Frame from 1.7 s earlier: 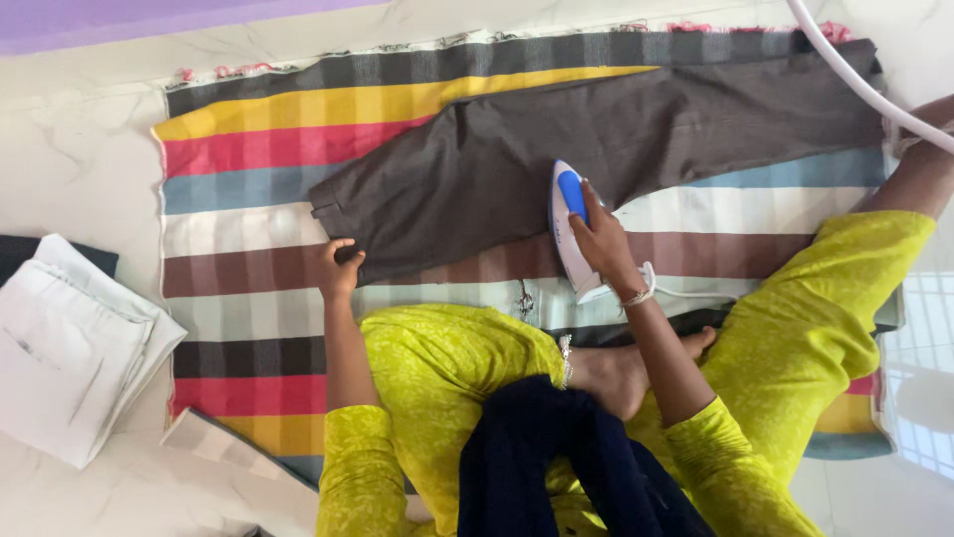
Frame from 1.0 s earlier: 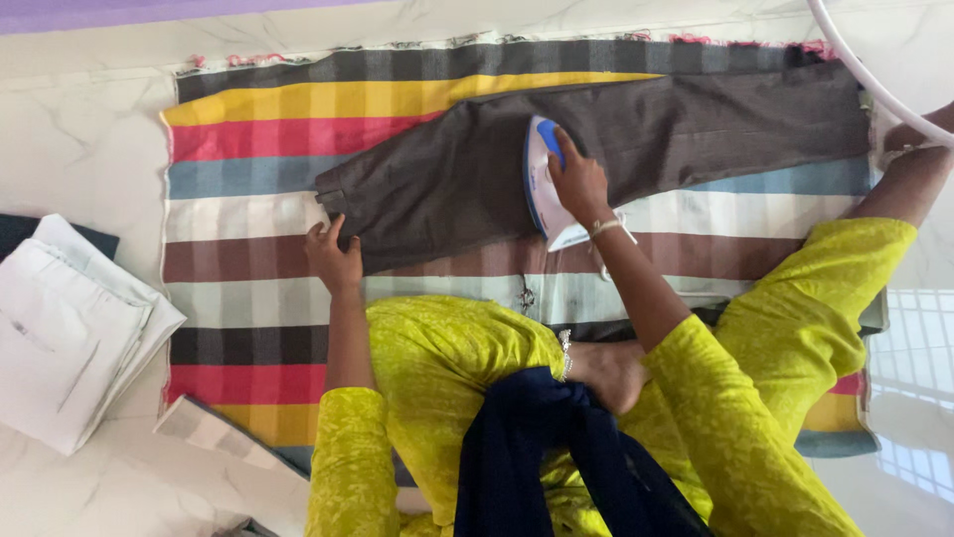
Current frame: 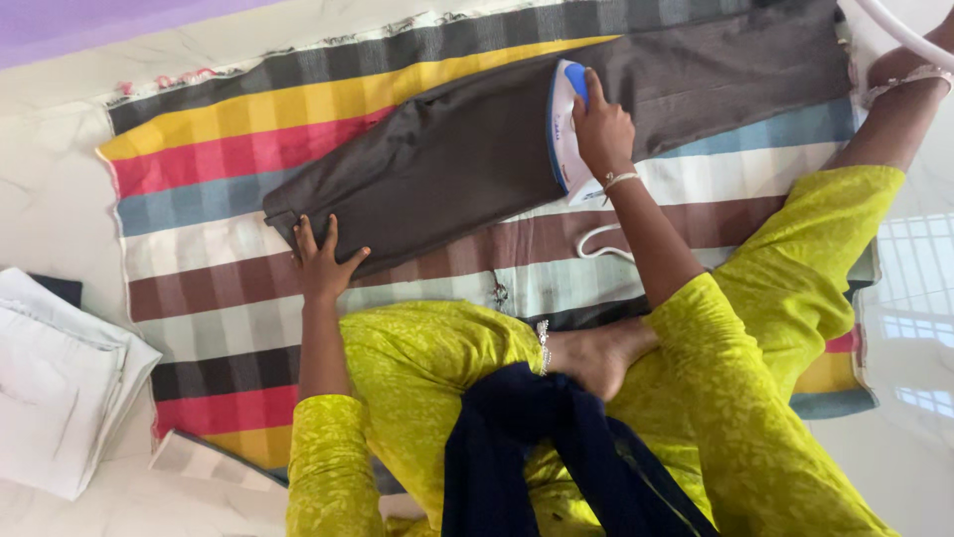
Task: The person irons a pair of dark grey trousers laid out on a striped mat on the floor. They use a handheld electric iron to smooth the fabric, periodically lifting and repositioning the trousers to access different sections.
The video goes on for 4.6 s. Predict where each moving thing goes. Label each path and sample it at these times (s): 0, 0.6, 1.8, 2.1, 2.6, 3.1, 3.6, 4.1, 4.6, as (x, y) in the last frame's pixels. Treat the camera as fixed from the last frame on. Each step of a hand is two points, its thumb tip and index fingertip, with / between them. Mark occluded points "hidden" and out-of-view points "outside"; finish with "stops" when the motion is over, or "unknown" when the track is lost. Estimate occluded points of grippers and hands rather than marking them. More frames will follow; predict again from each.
blue and white electric iron: (574, 131) (639, 121) (764, 89) (741, 132) (776, 100) (547, 208) (539, 167) (532, 143) (512, 190)
left hand: (370, 252)/(333, 215) (371, 248)/(336, 212) (371, 247)/(335, 211) (372, 243)/(338, 207) (375, 246)/(339, 209) (380, 249)/(343, 213) (379, 247)/(339, 210) (378, 248)/(342, 214) (359, 267)/(335, 252)
right hand: (574, 104)/(587, 71) (646, 90)/(662, 60) (788, 46)/(801, 20) (766, 95)/(780, 67) (799, 57)/(815, 30) (550, 185)/(551, 150) (538, 144)/(540, 107) (529, 117)/(535, 83) (510, 170)/(512, 134)

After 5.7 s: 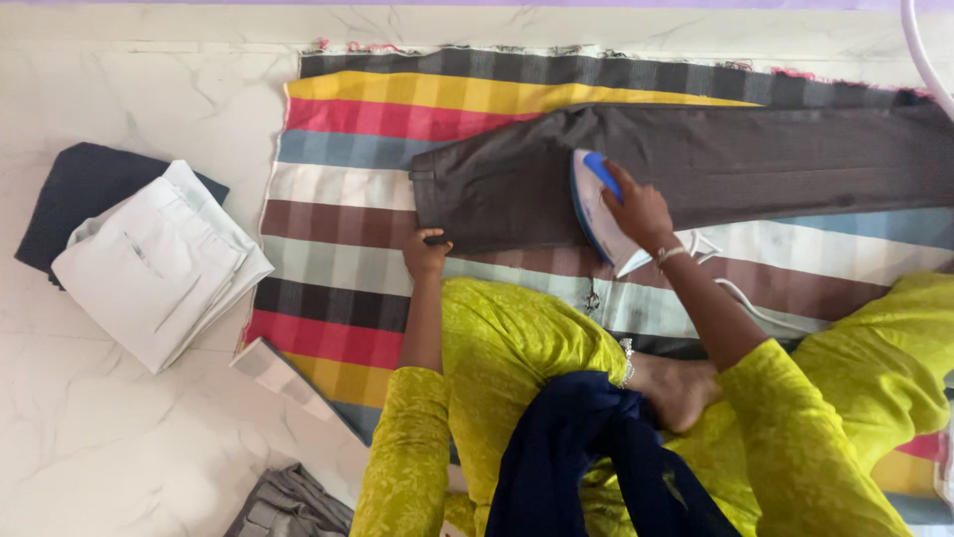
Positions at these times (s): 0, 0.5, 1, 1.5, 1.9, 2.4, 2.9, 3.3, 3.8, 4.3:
blue and white electric iron: (604, 212) (581, 187) (552, 207) (538, 236) (532, 221) (519, 199) (547, 214) (564, 241) (573, 215) (593, 186)
left hand: (451, 245)/(439, 234) (450, 251)/(439, 239) (446, 247)/(435, 237) (447, 249)/(436, 237) (449, 247)/(438, 218) (445, 244)/(435, 210) (444, 251)/(433, 216) stops
right hand: (603, 193)/(608, 161) (573, 165)/(578, 136) (547, 185)/(552, 155) (535, 219)/(533, 187) (525, 205)/(520, 174) (514, 182)/(513, 151) (540, 193)/(552, 160) (560, 224)/(570, 191) (570, 196)/(581, 163) (591, 165)/(605, 133)

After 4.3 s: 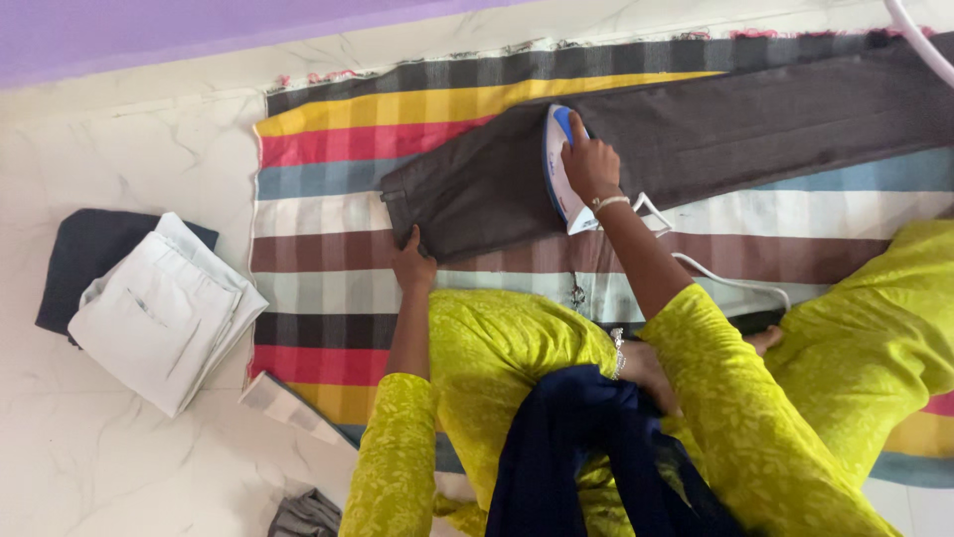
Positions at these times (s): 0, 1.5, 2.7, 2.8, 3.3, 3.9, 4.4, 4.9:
blue and white electric iron: (569, 169) (626, 175) (690, 167) (691, 172) (682, 153) (710, 173) (718, 202) (742, 169)
left hand: (426, 257)/(414, 224) (428, 254)/(415, 221) (524, 258)/(520, 229) (551, 264)/(548, 230) (541, 275)/(535, 241) stops
right hand: (564, 148)/(573, 113) (626, 158)/(643, 121) (688, 153)/(711, 116) (687, 162)/(711, 124) (682, 145)/(703, 106) (715, 158)/(745, 118) (729, 191)/(755, 151) (753, 156)/(779, 113)

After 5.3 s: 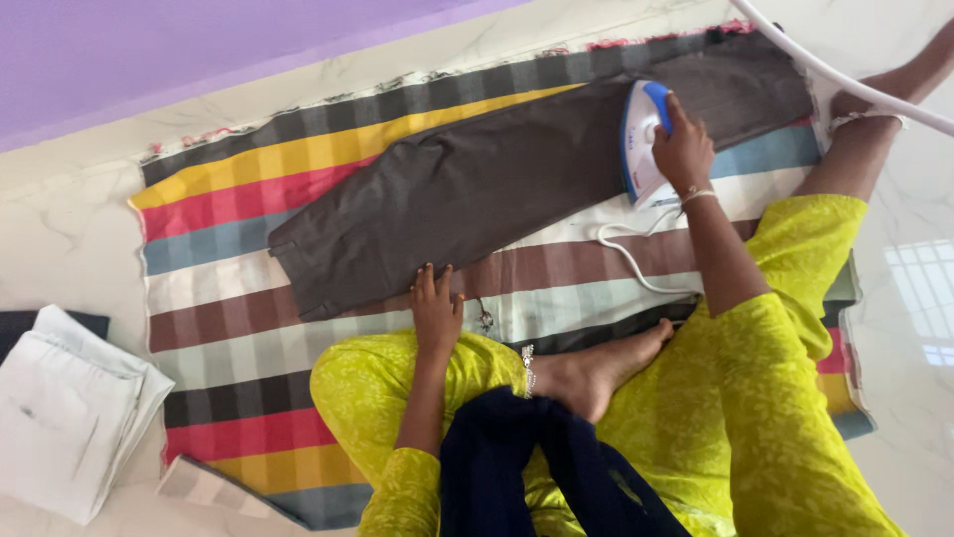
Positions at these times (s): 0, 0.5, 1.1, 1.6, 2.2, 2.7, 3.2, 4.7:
blue and white electric iron: (650, 143) (656, 176) (669, 174) (701, 138) (716, 134) (738, 117) (733, 152) (521, 244)
right hand: (659, 130)/(672, 90) (667, 164)/(681, 125) (682, 162)/(699, 124) (712, 122)/(732, 84) (729, 121)/(754, 83) (755, 97)/(784, 57) (755, 131)/(788, 95) (524, 236)/(530, 196)

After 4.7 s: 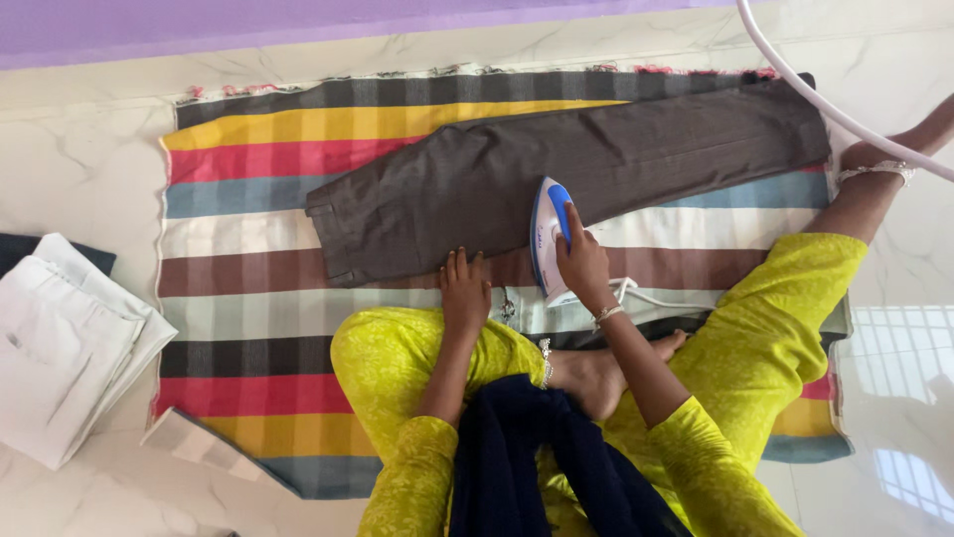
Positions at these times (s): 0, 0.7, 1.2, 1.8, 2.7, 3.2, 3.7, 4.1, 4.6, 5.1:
blue and white electric iron: (555, 242) (539, 218) (535, 228) (522, 202) (482, 219) (467, 234) (450, 238) (433, 203) (415, 203) (417, 232)
left hand: (488, 282)/(478, 251) (388, 291)/(378, 279) (396, 288)/(395, 286) (405, 285)/(390, 266) (406, 279)/(402, 282) (409, 271)/(405, 276) (412, 277)/(403, 270) (425, 284)/(400, 252) stops
right hand: (559, 234)/(573, 196) (541, 208)/(549, 173) (536, 215)/(542, 179) (519, 191)/(524, 153) (482, 208)/(479, 172) (468, 225)/(459, 189) (450, 231)/(438, 195) (429, 197)/(417, 162) (411, 197)/(396, 164) (416, 225)/(394, 197)

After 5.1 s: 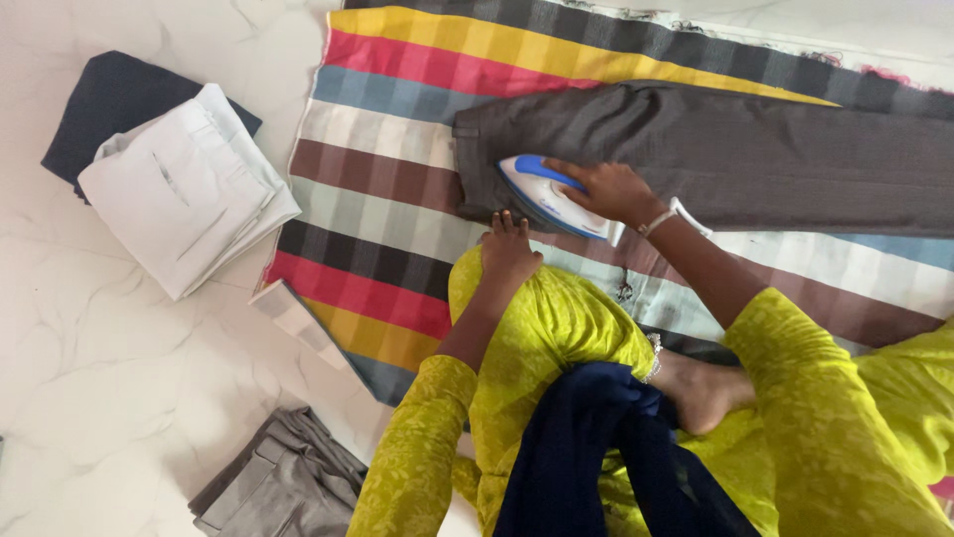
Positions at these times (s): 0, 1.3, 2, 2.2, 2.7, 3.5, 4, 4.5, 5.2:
blue and white electric iron: (556, 198) (601, 187) (628, 167) (635, 193) (659, 181) (696, 195) (722, 190) (730, 228) (769, 222)
left hand: (537, 253)/(523, 216) (530, 261)/(518, 223) (518, 261)/(509, 225) (518, 262)/(509, 227) (513, 263)/(506, 228) (511, 263)/(507, 231) (507, 265)/(504, 232) stops
right hand: (559, 191)/(546, 157) (601, 175)/(617, 139) (627, 154)/(649, 115) (634, 182)/(657, 143) (659, 167)/(685, 131) (700, 183)/(727, 146) (729, 180)/(756, 142) (739, 214)/(768, 178) (782, 212)/(816, 177)

